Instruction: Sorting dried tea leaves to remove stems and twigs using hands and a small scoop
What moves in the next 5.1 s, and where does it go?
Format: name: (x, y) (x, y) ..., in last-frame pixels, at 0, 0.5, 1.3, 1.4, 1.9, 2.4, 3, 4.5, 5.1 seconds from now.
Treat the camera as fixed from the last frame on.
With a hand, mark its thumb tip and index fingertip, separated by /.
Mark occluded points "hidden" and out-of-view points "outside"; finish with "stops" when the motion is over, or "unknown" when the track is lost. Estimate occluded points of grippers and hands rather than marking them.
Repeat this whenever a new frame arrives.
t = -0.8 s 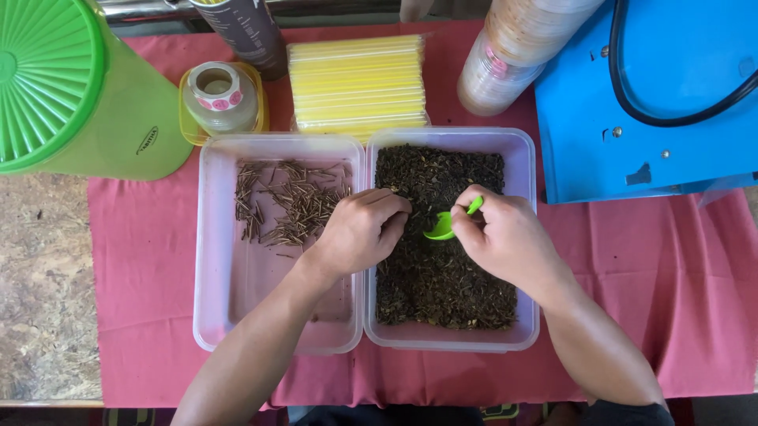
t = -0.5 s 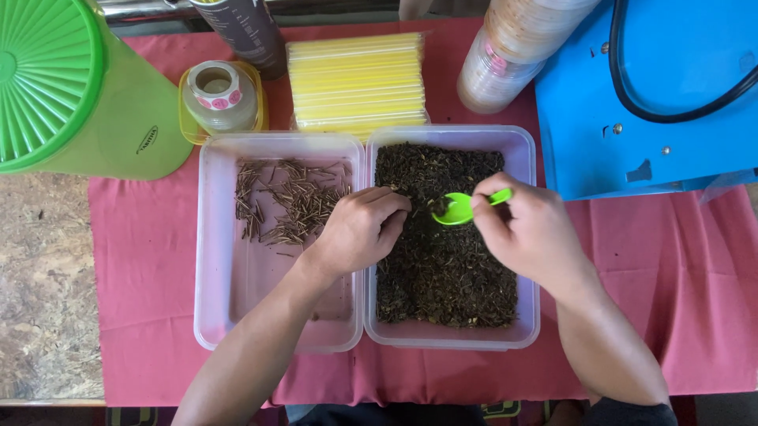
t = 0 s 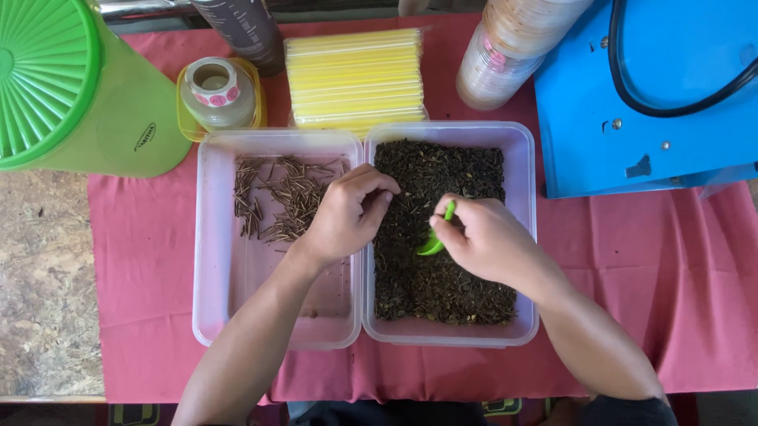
small green plastic scoop: (436, 238) (463, 213) (472, 201) (467, 204) (470, 198) (465, 198) (459, 204) (445, 209) (438, 210)
left hand: (387, 193)/(398, 191) (388, 192)/(399, 189) (393, 205)/(402, 196) (394, 205)/(403, 195) (400, 204)/(404, 201) (398, 199)/(404, 196) (403, 205)/(406, 201) stops
right hand: (435, 219)/(441, 237) (477, 200)/(475, 210) (491, 195)/(480, 201) (485, 199)/(476, 206) (487, 195)/(479, 201) (483, 191)/(479, 207) (476, 189)/(473, 201) (460, 204)/(451, 208) (452, 208)/(443, 212)

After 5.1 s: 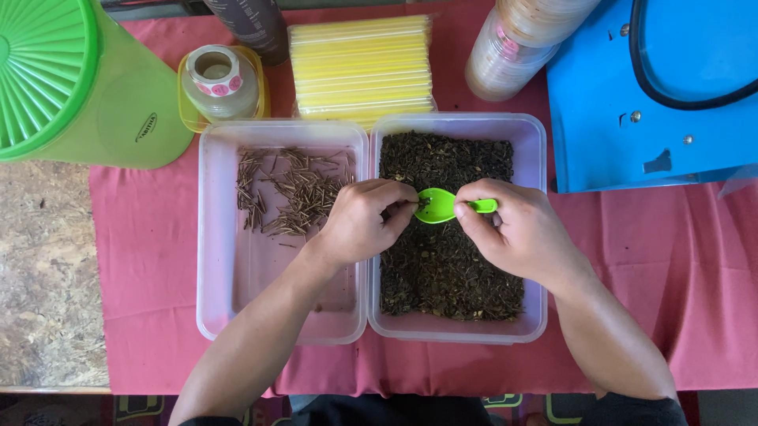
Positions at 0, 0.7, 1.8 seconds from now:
small green plastic scoop: (447, 206) (462, 196) (457, 239)
left hand: (409, 202)/(415, 200) (409, 195)/(416, 191) (323, 201)/(325, 197)
right hand: (460, 204)/(452, 208) (483, 198)/(471, 201) (468, 220)/(476, 244)

